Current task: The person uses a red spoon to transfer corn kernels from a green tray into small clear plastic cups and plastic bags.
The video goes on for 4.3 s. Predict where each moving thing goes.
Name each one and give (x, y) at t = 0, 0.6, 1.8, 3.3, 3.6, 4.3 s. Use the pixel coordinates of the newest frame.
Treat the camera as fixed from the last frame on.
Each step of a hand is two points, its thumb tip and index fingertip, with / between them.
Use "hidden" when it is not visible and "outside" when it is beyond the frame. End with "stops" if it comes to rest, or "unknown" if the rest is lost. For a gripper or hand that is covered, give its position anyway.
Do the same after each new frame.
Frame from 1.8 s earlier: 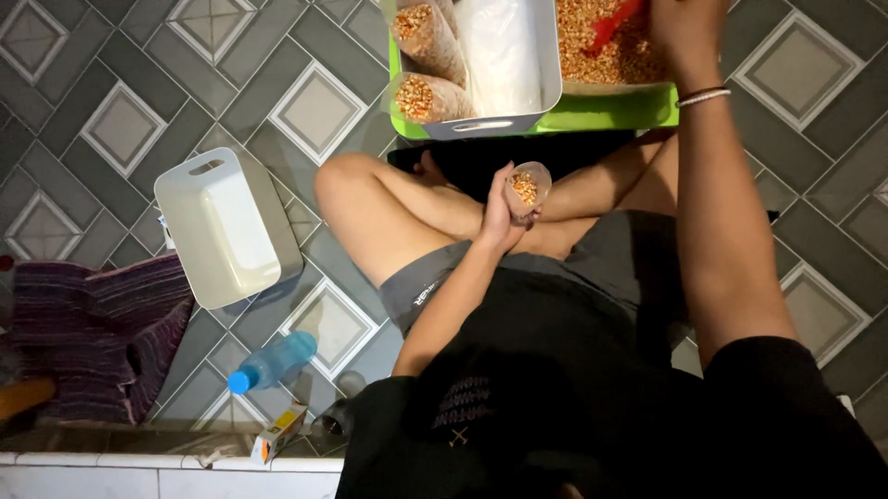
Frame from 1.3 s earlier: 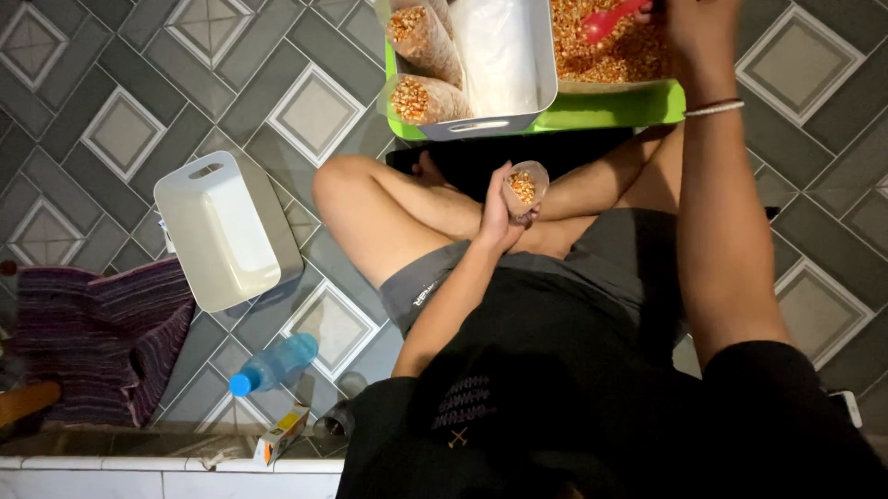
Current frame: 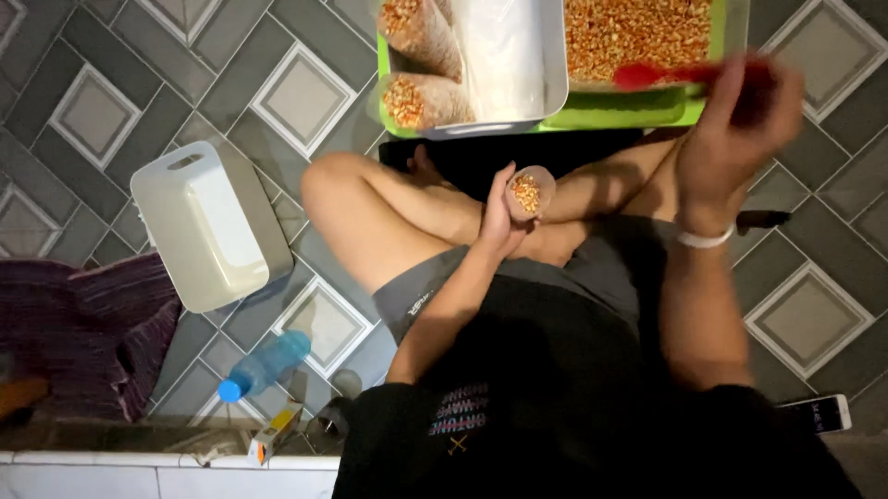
red plastic spoon: (680, 73) (631, 24) (592, 161) outside outside (588, 158)
clear plastic bag of corn kernels: (529, 194) (529, 214) (534, 199) (533, 183) stops
left hand: (514, 163)/(536, 179) (514, 183)/(532, 198) (521, 168)/(545, 181) (519, 153)/(544, 168) stops
right hand: (724, 56)/(721, 62) outside (618, 138)/(621, 132) outside outside (613, 144)/(615, 139)

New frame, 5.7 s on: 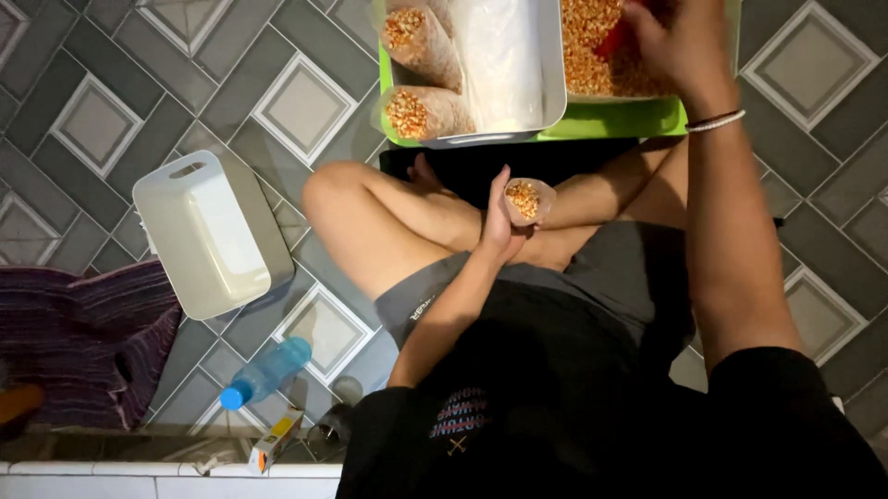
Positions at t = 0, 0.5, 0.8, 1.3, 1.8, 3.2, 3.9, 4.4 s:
red plastic spoon: hidden (638, 13) (630, 25) (600, 167) (600, 180) (651, 102) (534, 201) (637, 17)
clear plastic bag of corn kernels: (526, 202) (525, 199) (515, 201) (536, 202) (539, 199) (532, 207) (497, 206) (507, 206)
left hand: (506, 167)/(539, 185) (505, 164)/(537, 185) (497, 165)/(518, 189) (519, 164)/(545, 183) (524, 164)/(549, 182) (509, 176)/(537, 188) (483, 171)/(508, 193) (492, 173)/(520, 194)

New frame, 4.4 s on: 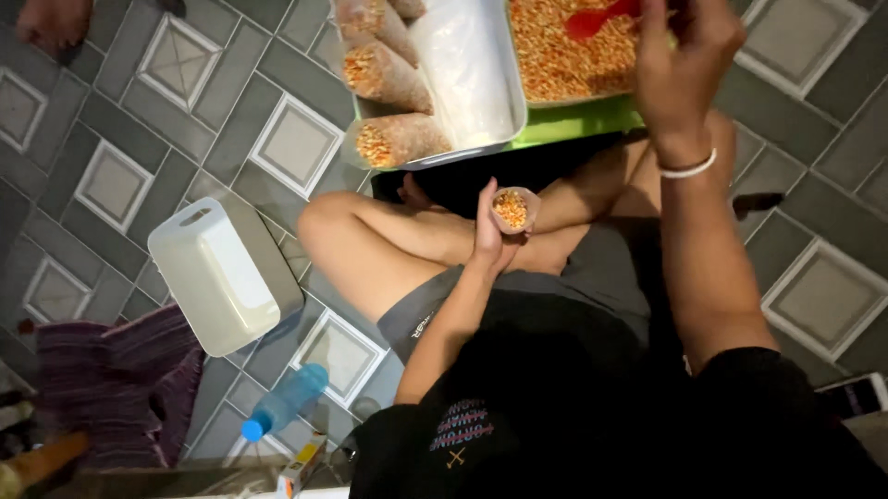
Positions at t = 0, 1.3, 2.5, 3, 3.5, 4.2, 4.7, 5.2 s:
red plastic spoon: (615, 11) (597, 92) hidden hidden hidden hidden hidden (604, 44)
right hand: outside/(642, 21) (628, 52)/(629, 65) unknown

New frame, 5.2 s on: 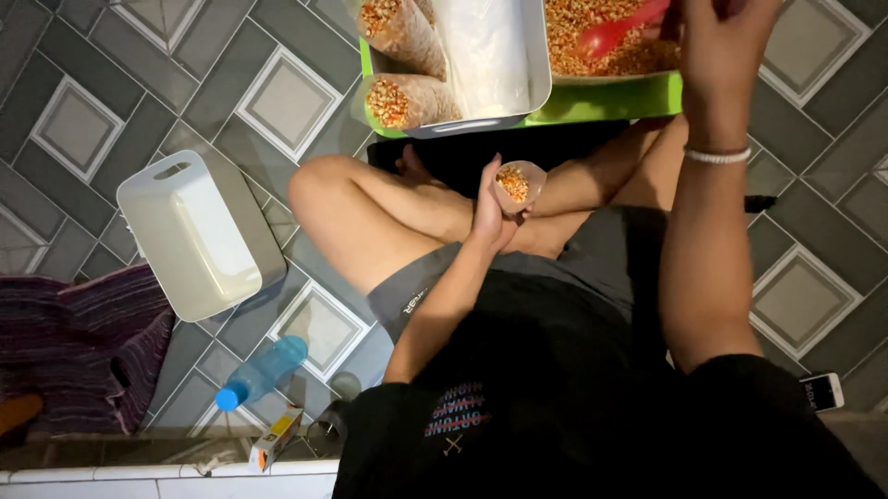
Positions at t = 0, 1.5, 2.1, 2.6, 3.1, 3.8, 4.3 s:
red plastic spoon: (629, 22) (625, 1) (560, 165) (604, 138) (622, 25) outside (579, 136)
clear plastic bag of corn kernels: (518, 187) (520, 188) (517, 177) (528, 177) (535, 190) (529, 175) (520, 179)
left hand: (499, 150)/(522, 172) (502, 154)/(525, 172) (501, 141)/(528, 163) (506, 147)/(535, 161) (511, 164)/(516, 153) (511, 146)/(538, 161) (502, 148)/(538, 167)
right hand: outside outside (572, 162)/(575, 159) (662, 127)/(640, 145) outside outside (601, 110)/(599, 119)

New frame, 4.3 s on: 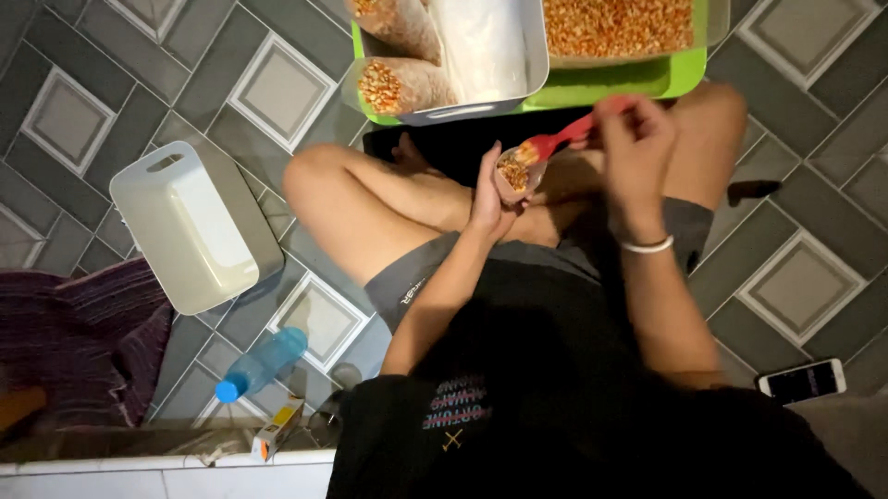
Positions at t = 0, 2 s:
left hand: (500, 143)/(536, 161) (495, 146)/(517, 165)

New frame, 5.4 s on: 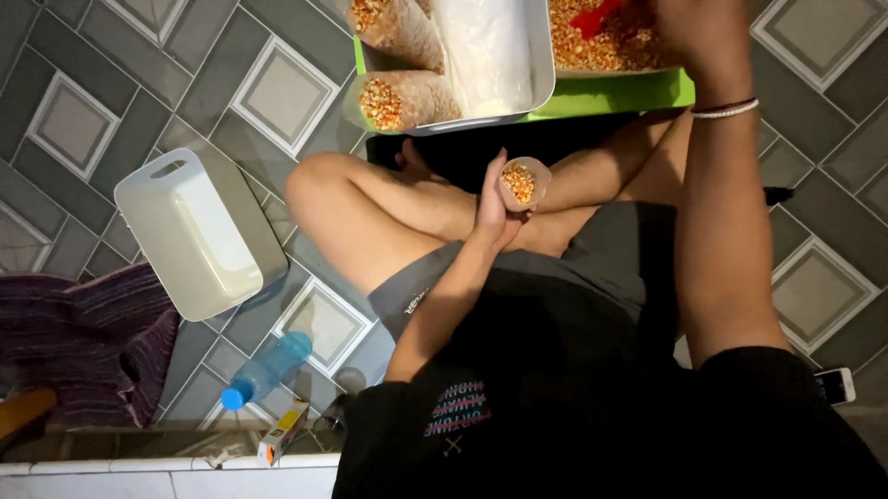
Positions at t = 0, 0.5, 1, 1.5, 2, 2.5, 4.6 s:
red plastic spoon: hidden hidden hidden (594, 114) (545, 172) (548, 167) hidden
clear plastic bag of corn kernels: (522, 183) (524, 178) (522, 178) (525, 168) (526, 169) (530, 166) (520, 180)
left hand: (502, 150)/(519, 151) (505, 145)/(526, 163) (506, 145)/(523, 154) (507, 135)/(537, 153) (512, 130)/(538, 144) (513, 132)/(538, 146) (508, 140)/(526, 160)

